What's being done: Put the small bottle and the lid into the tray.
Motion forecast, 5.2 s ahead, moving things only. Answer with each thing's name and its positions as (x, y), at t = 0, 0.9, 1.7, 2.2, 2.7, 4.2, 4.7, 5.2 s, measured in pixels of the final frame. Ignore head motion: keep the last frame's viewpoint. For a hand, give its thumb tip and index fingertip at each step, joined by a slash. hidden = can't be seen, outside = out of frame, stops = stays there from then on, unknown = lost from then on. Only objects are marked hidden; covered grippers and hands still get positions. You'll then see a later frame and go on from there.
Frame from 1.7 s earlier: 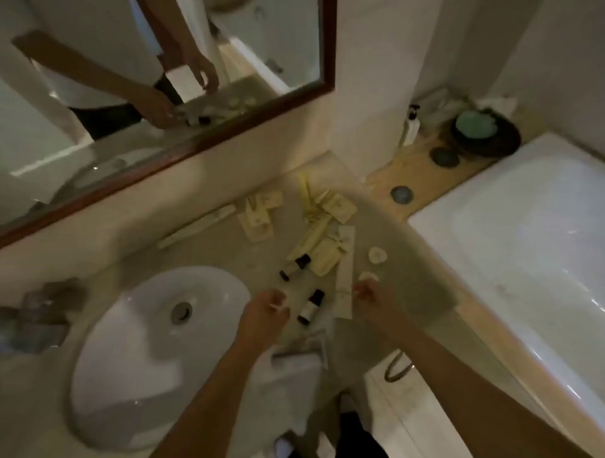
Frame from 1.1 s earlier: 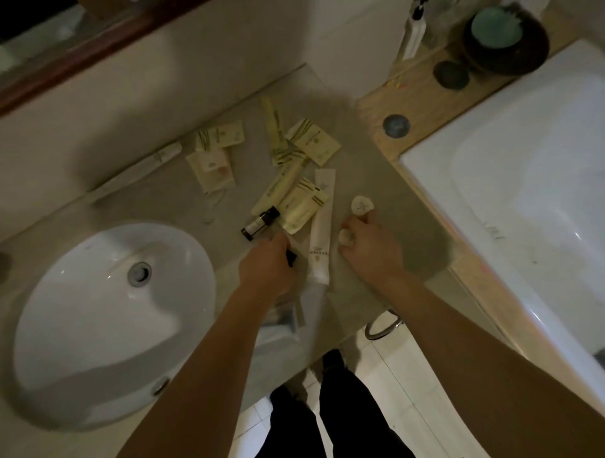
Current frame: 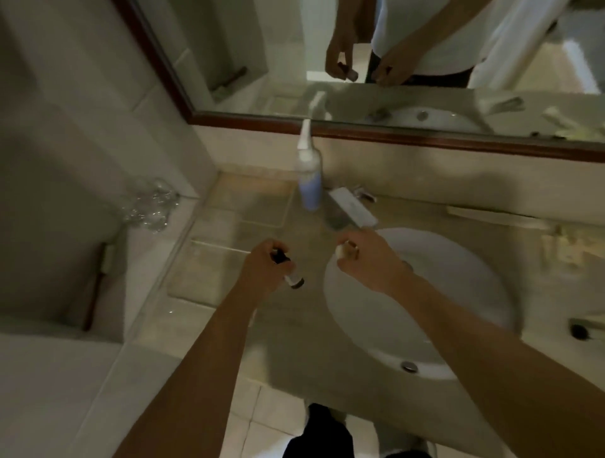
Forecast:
small bottle with black cap: (287, 269) (242, 308) stops
small bottle with black cap: outside outside outside outside outside (341, 279) (215, 277) (221, 289)
small round white lid: (342, 251) hidden hidden hidden hidden (256, 289) stops
small round white lid: outside outside outside outside outside (422, 266) (260, 266) (245, 291)
left hand: (293, 268)/(289, 255) (237, 309)/(237, 301) (278, 272)/(280, 265) (543, 328)/(541, 316) outside (353, 279)/(340, 263) (215, 277)/(212, 270) (218, 291)/(216, 283)
right hand: (346, 263)/(344, 252) (253, 298)/(248, 292) (300, 270)/(294, 252) outside outside (427, 273)/(423, 258) (257, 272)/(253, 260) (244, 297)/(240, 291)

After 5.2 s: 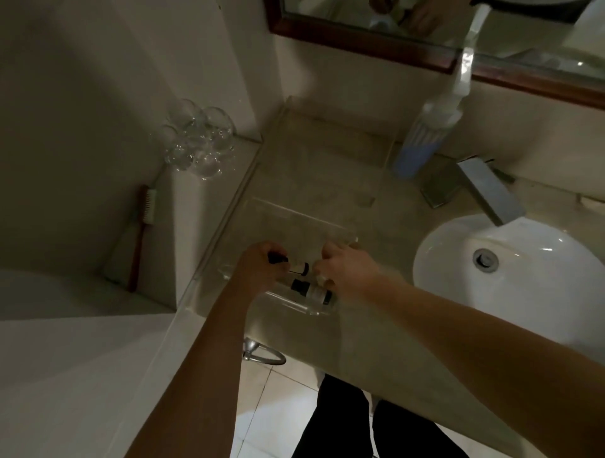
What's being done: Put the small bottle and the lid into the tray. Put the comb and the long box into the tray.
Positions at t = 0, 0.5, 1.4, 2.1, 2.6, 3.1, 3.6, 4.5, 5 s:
small bottle with black cap: (288, 263) (299, 261) (322, 278) (317, 273) stops
small round white lid: (320, 269) (328, 261) (338, 245) stops
dark comb in translucent wrapper: outside outside outside outside outside outside outside (558, 360) (322, 287)
long flat white box: outside outside outside outside outside outside outside outside (388, 229)
left hand: (289, 267)/(287, 257) (297, 262)/(297, 256) (318, 258)/(321, 257) outside outside outside outside (604, 369)/outside (310, 269)/(320, 258)
right hand: (324, 280)/(316, 270) (333, 265)/(322, 256) (354, 258)/(342, 242) outside outside outside outside outside (419, 263)/(406, 253)

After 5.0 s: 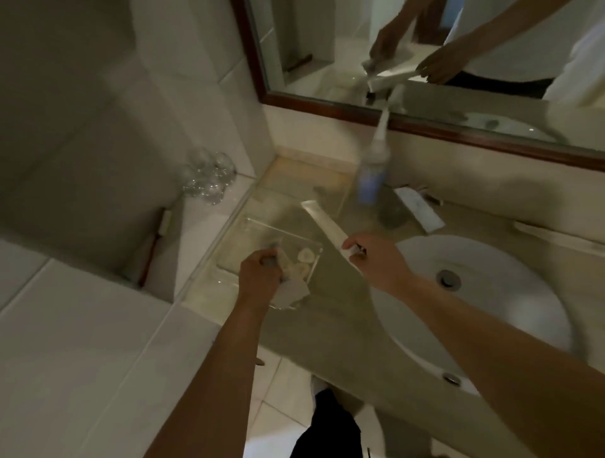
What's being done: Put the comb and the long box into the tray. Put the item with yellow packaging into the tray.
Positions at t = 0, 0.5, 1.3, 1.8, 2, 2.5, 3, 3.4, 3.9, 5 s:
dark comb in translucent wrapper: (285, 279) (244, 264) (249, 269) (255, 272) (259, 271) (247, 267) stops
long flat white box: (330, 229) (273, 239) (267, 249) (264, 257) stops
left hand: (275, 262)/(283, 254) (249, 262)/(246, 252) (246, 266)/(245, 257) (252, 270)/(250, 261) (257, 267)/(255, 259) (385, 242)/(388, 229) outside outside outside outside
right hand: (359, 259)/(349, 252) (294, 251)/(284, 247) (297, 252)/(277, 244) (292, 260)/(268, 253) (290, 257)/(271, 247) (435, 246)/(426, 225) outside outside outside outside

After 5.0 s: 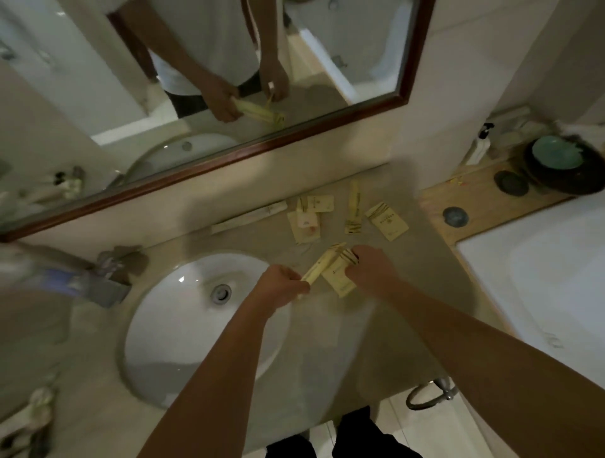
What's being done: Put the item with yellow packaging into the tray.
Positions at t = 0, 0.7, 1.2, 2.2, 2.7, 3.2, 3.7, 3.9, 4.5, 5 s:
long yellow packet: (320, 267) (32, 382) (3, 414) outside outside stops
square yellow striped packet: (341, 272) (49, 380) (10, 408) outside outside outside stops
square yellow striped packet: (387, 220) (387, 220) (387, 220) (387, 220) (387, 220) (387, 220) (387, 220) (387, 220) (387, 217) (399, 215)
left hand: (310, 291)/(308, 288) outside outside outside outside (53, 346)/(62, 327) (276, 259)/(279, 247) (313, 248)/(314, 236) (347, 235)/(346, 227) (365, 225)/(356, 214)
right hand: (352, 268)/(354, 266) (41, 373)/(37, 375) outside outside outside (96, 331)/(102, 308) (341, 256)/(342, 238) (377, 243)/(378, 226) (394, 234)/(397, 223) (403, 225)/(402, 225)

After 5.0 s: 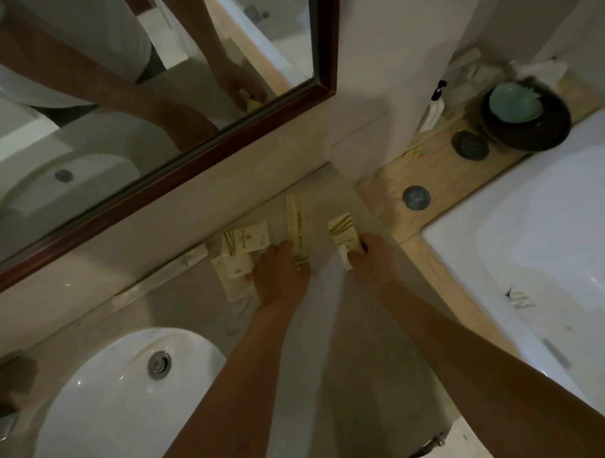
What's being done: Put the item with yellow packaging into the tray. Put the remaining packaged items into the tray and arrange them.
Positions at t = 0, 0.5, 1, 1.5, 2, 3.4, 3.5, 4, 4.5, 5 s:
long yellow packet: (297, 229) (295, 225) (291, 247) (89, 378) outside outside stops
square yellow striped packet: (346, 240) (358, 240) (335, 255) (136, 373) outside outside outside outside stops
left hand: (306, 265)/(293, 249) (304, 255)/(288, 246) (297, 279)/(281, 264) (81, 446)/(73, 410) outside outside outside outside outside (162, 345)/(164, 323)
right hand: (353, 253)/(352, 251) (366, 251)/(362, 249) (349, 264)/(346, 248) (154, 375)/(142, 350) outside outside outside outside outside (233, 315)/(235, 290)

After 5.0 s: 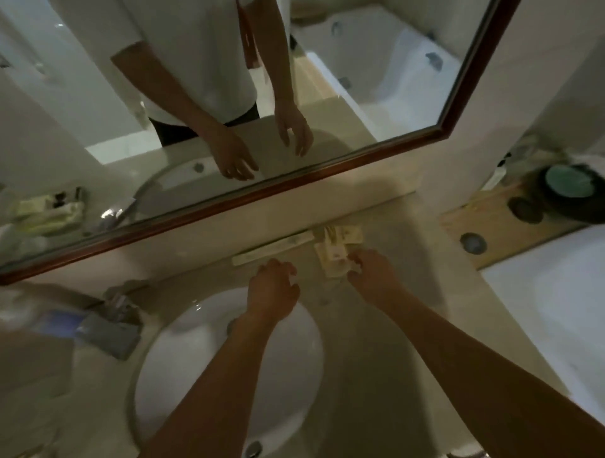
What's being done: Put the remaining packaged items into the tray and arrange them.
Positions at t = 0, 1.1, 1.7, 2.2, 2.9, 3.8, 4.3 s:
long white sachet: (273, 247) (282, 254) (267, 285) (105, 434) outside outside outside
small cream packet with red mark: (336, 250) (332, 250) (323, 256) (162, 371) outside outside outside
left hand: (294, 284)/(293, 271) (273, 264)/(277, 252) (260, 291)/(266, 279) (90, 444)/(101, 429) outside outside outside
right hand: (349, 275)/(349, 260) (339, 257)/(339, 230) (331, 263)/(328, 231) (162, 387)/(162, 357) outside/(14, 436) outside/(5, 457) outside

